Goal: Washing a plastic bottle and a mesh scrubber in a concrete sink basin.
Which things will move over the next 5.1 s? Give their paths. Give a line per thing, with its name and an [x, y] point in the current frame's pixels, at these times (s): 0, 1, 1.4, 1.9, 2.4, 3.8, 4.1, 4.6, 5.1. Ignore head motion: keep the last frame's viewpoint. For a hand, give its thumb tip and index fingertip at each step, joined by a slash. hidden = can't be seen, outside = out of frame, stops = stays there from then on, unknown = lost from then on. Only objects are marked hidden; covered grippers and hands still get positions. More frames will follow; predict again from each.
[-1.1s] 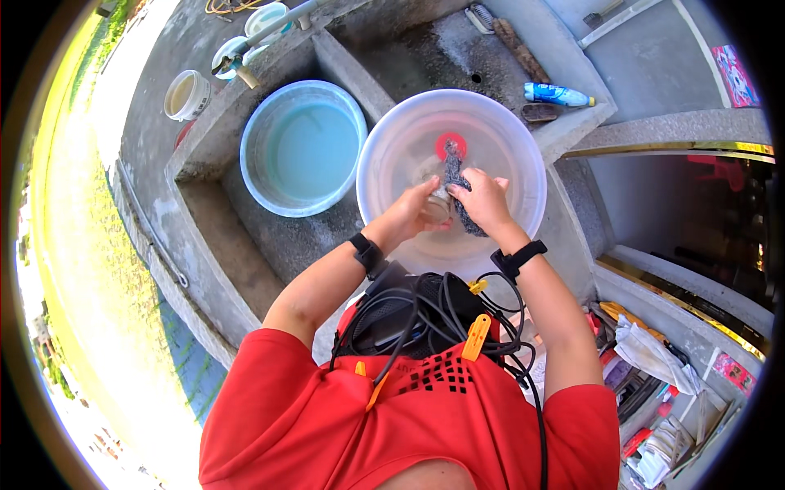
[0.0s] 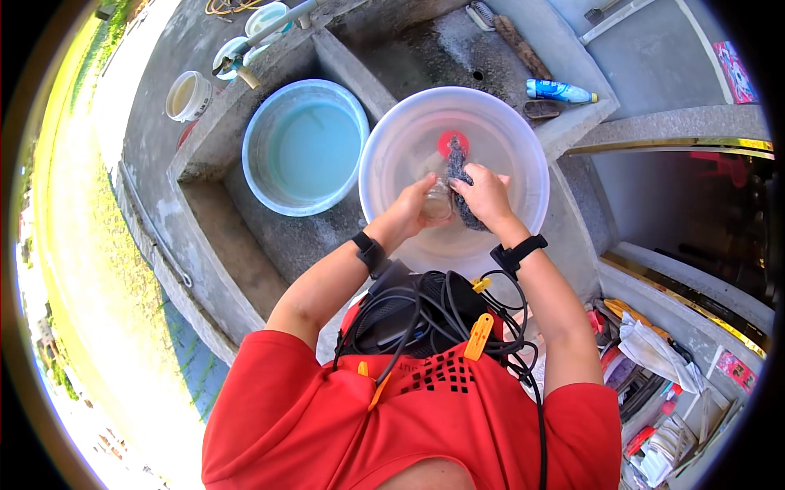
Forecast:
small clear plastic bottle: [437, 200] [447, 188] [452, 183] [450, 192] [445, 193] [454, 196] stops
gray mesh scrubber: [461, 185] [478, 202] [489, 190] [477, 175] [477, 185] [486, 188] [485, 184] stops
left hand: [431, 171]/[444, 182] [433, 165]/[458, 168] [432, 157]/[462, 167] [461, 205]/[458, 183] [448, 189]/[450, 182] [448, 173]/[456, 181] [444, 170]/[457, 179] [448, 170]/[464, 181] [451, 173]/[464, 179]
right hand: [454, 181]/[461, 178] [462, 194]/[467, 175] [482, 184]/[486, 165] [470, 179]/[478, 162] [464, 180]/[467, 169] [468, 175]/[470, 161] stops

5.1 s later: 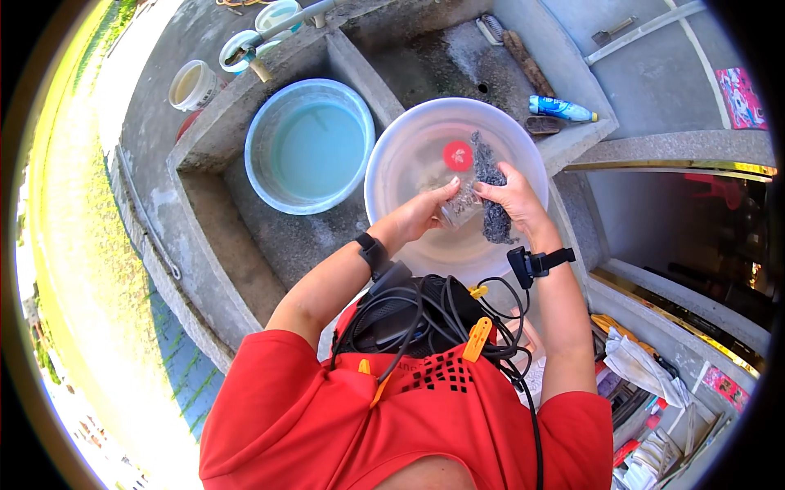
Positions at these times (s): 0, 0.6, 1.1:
small clear plastic bottle: [460, 205] [457, 196] [450, 189]
left hand: [456, 181]/[467, 189] [447, 168]/[471, 185] [425, 160]/[453, 169]

